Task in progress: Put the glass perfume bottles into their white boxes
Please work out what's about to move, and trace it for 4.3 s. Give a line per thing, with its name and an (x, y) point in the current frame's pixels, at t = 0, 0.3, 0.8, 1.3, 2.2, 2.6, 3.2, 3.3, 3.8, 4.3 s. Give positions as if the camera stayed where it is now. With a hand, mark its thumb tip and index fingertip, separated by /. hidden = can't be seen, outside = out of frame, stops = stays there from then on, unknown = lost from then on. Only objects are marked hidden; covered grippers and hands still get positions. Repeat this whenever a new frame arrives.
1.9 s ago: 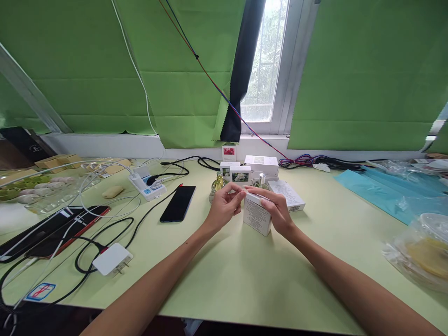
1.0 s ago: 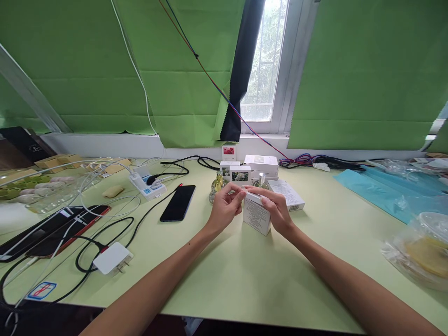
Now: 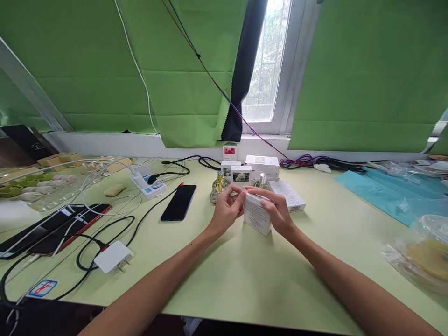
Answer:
right hand: (260, 200)/(247, 193) (259, 200)/(247, 193) (260, 201)/(247, 193) (261, 200)/(248, 194) (263, 199)/(248, 195) (264, 197)/(248, 195) (265, 193)/(248, 196) (265, 192)/(248, 197) (265, 192)/(249, 192) (261, 196)/(250, 188)

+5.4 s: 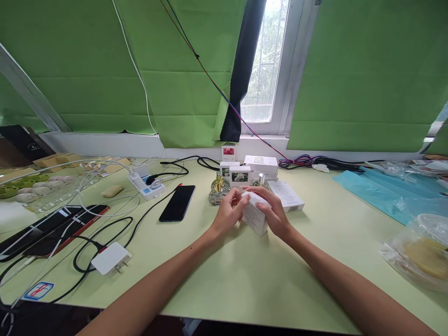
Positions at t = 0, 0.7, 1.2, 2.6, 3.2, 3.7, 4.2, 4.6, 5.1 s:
white perfume box with red flower picture: (255, 213) (254, 212) (254, 211) (253, 211) (254, 210) (256, 207) (255, 205) stops
left hand: (251, 195)/(241, 203) (249, 194)/(247, 198) (252, 198)/(254, 187) (241, 191)/(248, 198) (250, 200)/(251, 192) (254, 215)/(250, 189) (263, 222)/(254, 199) (264, 216)/(252, 200) (256, 208)/(255, 197)
right hand: (256, 203)/(245, 192) (257, 198)/(245, 191) (261, 195)/(247, 191) (251, 199)/(240, 192) (254, 195)/(245, 189) (257, 193)/(249, 186) (255, 194)/(250, 185) (259, 192)/(245, 190) (263, 191)/(252, 183)

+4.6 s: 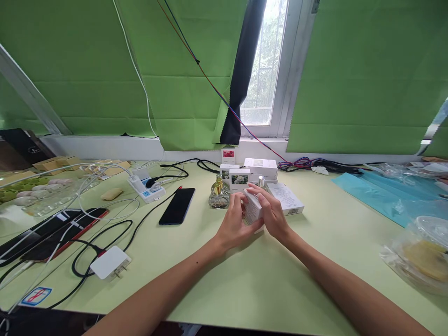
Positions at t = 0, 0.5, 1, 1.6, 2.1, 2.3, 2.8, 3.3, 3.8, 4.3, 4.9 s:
white perfume box with red flower picture: (254, 206) (255, 205) (252, 205) (248, 204) (249, 207) (248, 207) (246, 212) stops
left hand: (264, 219)/(252, 203) (256, 211)/(255, 200) (258, 212)/(254, 206) (249, 203)/(245, 188) (245, 199)/(245, 194) (244, 198)/(244, 195) (241, 194)/(240, 200) (239, 193)/(238, 197) (239, 193)/(239, 198) (242, 197)/(236, 195) (245, 200)/(234, 190)
right hand: (259, 195)/(245, 193) (263, 194)/(252, 186) (254, 197)/(252, 189) (258, 195)/(250, 188) (256, 195)/(250, 187) (254, 198)/(250, 187) (251, 200)/(246, 190) (236, 230)/(239, 189) (237, 237)/(239, 190) (236, 235)/(238, 190) (238, 231)/(241, 188)

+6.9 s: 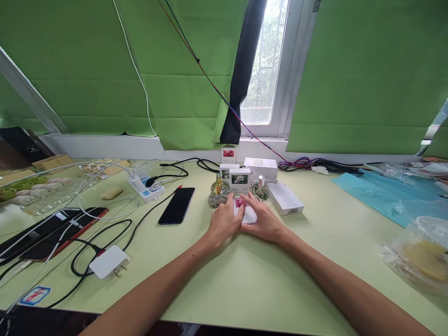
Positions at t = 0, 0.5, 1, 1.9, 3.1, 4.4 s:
left hand: (242, 204)/(236, 197) (247, 210)/(246, 201) (252, 214)/(246, 200) (249, 211)/(243, 205) (245, 210)/(244, 208) (248, 207)/(248, 214)
right hand: (240, 226)/(238, 196) (246, 222)/(240, 197) (250, 221)/(240, 198) (249, 216)/(242, 198) (247, 214)/(242, 201) (271, 192)/(267, 186)

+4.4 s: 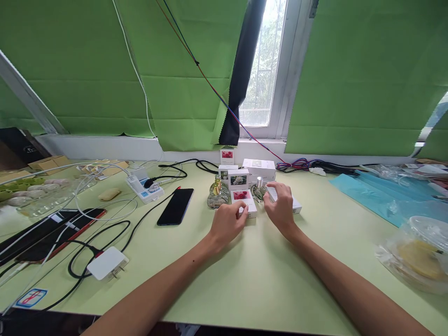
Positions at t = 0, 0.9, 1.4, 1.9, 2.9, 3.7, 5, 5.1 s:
white perfume box with green flower picture: (259, 165) (259, 165) (259, 165) (259, 165) (259, 166) (268, 162) (251, 193) (251, 193)
left hand: (247, 208)/(247, 215) (246, 210)/(247, 218) (246, 211)/(246, 219) (247, 211)/(247, 219) (249, 214)/(248, 223) (249, 210)/(248, 218) (236, 200)/(235, 204) (236, 200)/(236, 201)
right hand: (269, 193)/(265, 187) (272, 196)/(275, 188) (272, 196)/(276, 187) (267, 187)/(273, 168) (268, 178)/(271, 167) (280, 179)/(289, 166) (261, 202)/(273, 191) (261, 201)/(272, 192)

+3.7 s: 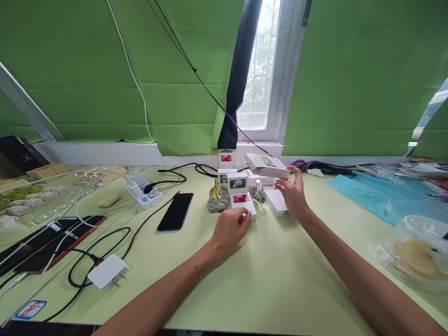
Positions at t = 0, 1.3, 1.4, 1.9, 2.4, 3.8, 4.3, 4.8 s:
white perfume box with green flower picture: (267, 165) (251, 197) (250, 197) (253, 193) (256, 191) (259, 187) (262, 182) (260, 183)
left hand: (249, 213)/(249, 221) (236, 204)/(235, 208) (236, 204)/(236, 205) (241, 204)/(241, 195) (246, 207)/(247, 197) (246, 207)/(255, 193) (242, 204)/(244, 195) (218, 188)/(222, 186)
right hand: (278, 182)/(287, 168) (261, 205)/(272, 194) (261, 204)/(272, 194) (264, 202)/(274, 193) (266, 200)/(277, 191) (270, 199)/(281, 184) stops

